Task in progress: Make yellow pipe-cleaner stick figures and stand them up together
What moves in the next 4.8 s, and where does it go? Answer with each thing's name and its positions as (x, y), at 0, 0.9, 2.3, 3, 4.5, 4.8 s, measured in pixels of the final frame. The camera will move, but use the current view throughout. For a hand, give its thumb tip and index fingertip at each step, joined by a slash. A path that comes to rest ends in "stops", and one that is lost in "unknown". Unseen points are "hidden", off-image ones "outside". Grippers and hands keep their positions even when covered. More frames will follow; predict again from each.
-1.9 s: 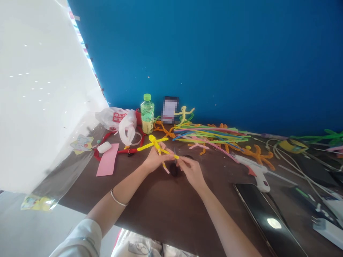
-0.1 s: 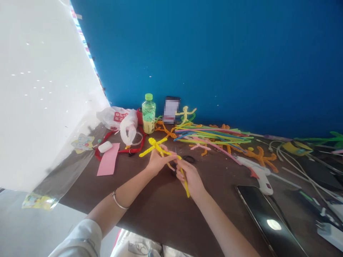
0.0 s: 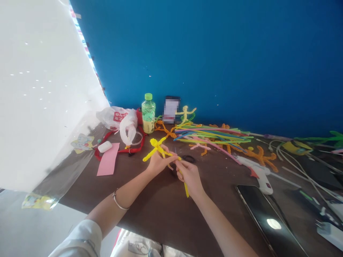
yellow pipe-cleaner stick figure: (159, 148) (163, 149) (167, 148) (161, 146) (162, 146) (166, 149)
left hand: (177, 156)/(167, 152) (177, 165)/(173, 156) (176, 161)/(173, 154) (174, 152)/(169, 151) (173, 152)/(170, 151) (174, 154)/(172, 153)

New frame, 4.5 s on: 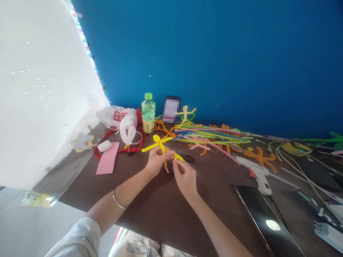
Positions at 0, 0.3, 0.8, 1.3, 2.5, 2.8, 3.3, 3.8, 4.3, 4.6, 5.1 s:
yellow pipe-cleaner stick figure: (161, 146) (165, 149) (170, 149) (163, 147) (167, 149) (168, 149) (169, 150) (171, 156) (169, 155) (169, 156) (166, 151)
left hand: (173, 152)/(169, 150) (174, 153)/(172, 153) (177, 159)/(177, 154) (173, 152)/(169, 151) (176, 156)/(174, 155) (177, 156)/(175, 156) (175, 153)/(175, 154) (177, 161)/(176, 159) (177, 164)/(176, 161) (177, 164)/(176, 162) (173, 155)/(172, 154)
right hand: (175, 162)/(172, 163) (177, 163)/(175, 165) (180, 158)/(181, 159) (176, 161)/(172, 163) (176, 167)/(172, 169) (176, 166)/(176, 172) (180, 165)/(178, 168) (180, 162)/(183, 164) (183, 158)/(186, 160) (181, 159)/(184, 163) (185, 161)/(183, 153)

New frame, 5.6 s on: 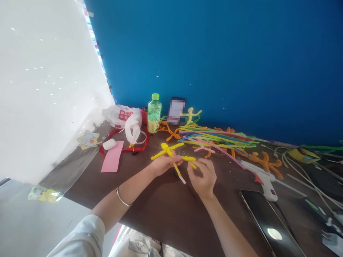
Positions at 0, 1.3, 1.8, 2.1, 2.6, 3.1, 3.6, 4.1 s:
left hand: (180, 158)/(175, 156) (180, 157)/(171, 155) (180, 158)/(174, 158) (183, 166)/(175, 160) (180, 158)/(172, 156) (180, 157)/(178, 154) (181, 158)/(179, 156) (182, 160)/(180, 159)
right hand: (190, 164)/(189, 162) (182, 162)/(182, 167) (185, 163)/(181, 163) (185, 163)/(185, 163) (181, 162)/(181, 162) (187, 160)/(189, 166) (184, 163)/(182, 169) (184, 165)/(185, 170)

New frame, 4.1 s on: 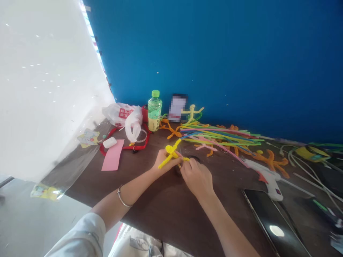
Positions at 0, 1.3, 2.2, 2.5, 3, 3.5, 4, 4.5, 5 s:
left hand: (183, 158)/(181, 157) (179, 156)/(177, 152) (179, 152)/(175, 151) (183, 159)/(181, 157) (184, 160)/(183, 157) (184, 161)/(183, 155) (181, 157)/(181, 154) (183, 160)/(182, 155) (182, 164)/(183, 158)
right hand: (185, 164)/(187, 169) (185, 160)/(183, 164) (190, 163)/(188, 160) (191, 166)/(183, 160) (188, 166)/(186, 162) (187, 166)/(183, 165) (190, 167)/(183, 160) (184, 163)/(184, 165) (184, 166)/(186, 166)

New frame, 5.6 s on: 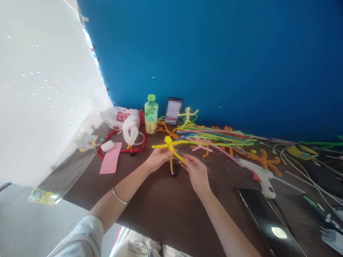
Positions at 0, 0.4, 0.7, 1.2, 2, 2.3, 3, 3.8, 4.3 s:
yellow pipe-cleaner stick figure: (171, 148) (168, 144) (170, 146) (165, 145) (165, 142) (165, 144) (164, 142) (171, 153) (172, 156)
long yellow pipe cleaner: hidden hidden hidden hidden (218, 127) (245, 109) (324, 143) (221, 161) (215, 151)
left hand: (173, 152)/(174, 146) (170, 149)/(171, 143) (171, 150)/(172, 146) (165, 143)/(165, 141) (165, 144)/(165, 141) (166, 147)/(164, 141) (165, 146)/(162, 140) (166, 146)/(170, 145) (173, 153)/(176, 150)
right hand: (186, 158)/(185, 155) (186, 159)/(186, 153) (182, 162)/(179, 158) (192, 145)/(188, 140) (201, 125)/(196, 118) (274, 91)/(267, 85) (248, 102)/(232, 93) (190, 155)/(184, 154) (191, 157)/(182, 155)

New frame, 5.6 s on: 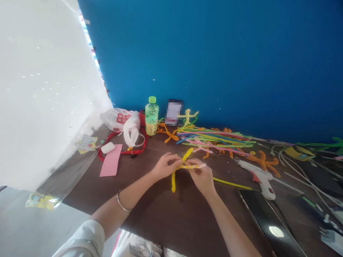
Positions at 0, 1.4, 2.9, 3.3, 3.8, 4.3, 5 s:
yellow pipe-cleaner stick figure: (180, 166) (179, 169) (180, 156) (183, 158) (183, 158) (183, 159) (181, 158)
long yellow pipe cleaner: (217, 180) (215, 180) (218, 176) (218, 182) (218, 187) (219, 189) (221, 182)
left hand: (182, 161)/(184, 164) (184, 167)/(184, 168) (185, 163)/(185, 164) (186, 164)/(185, 165) (184, 164)/(182, 167) (184, 164)/(182, 166) (185, 168)/(183, 167)
right hand: (188, 165)/(186, 164) (185, 167)/(186, 168) (189, 169)/(187, 169) (186, 168)/(186, 170) (185, 166)/(186, 169) (185, 167)/(184, 170) (188, 170)/(185, 173)

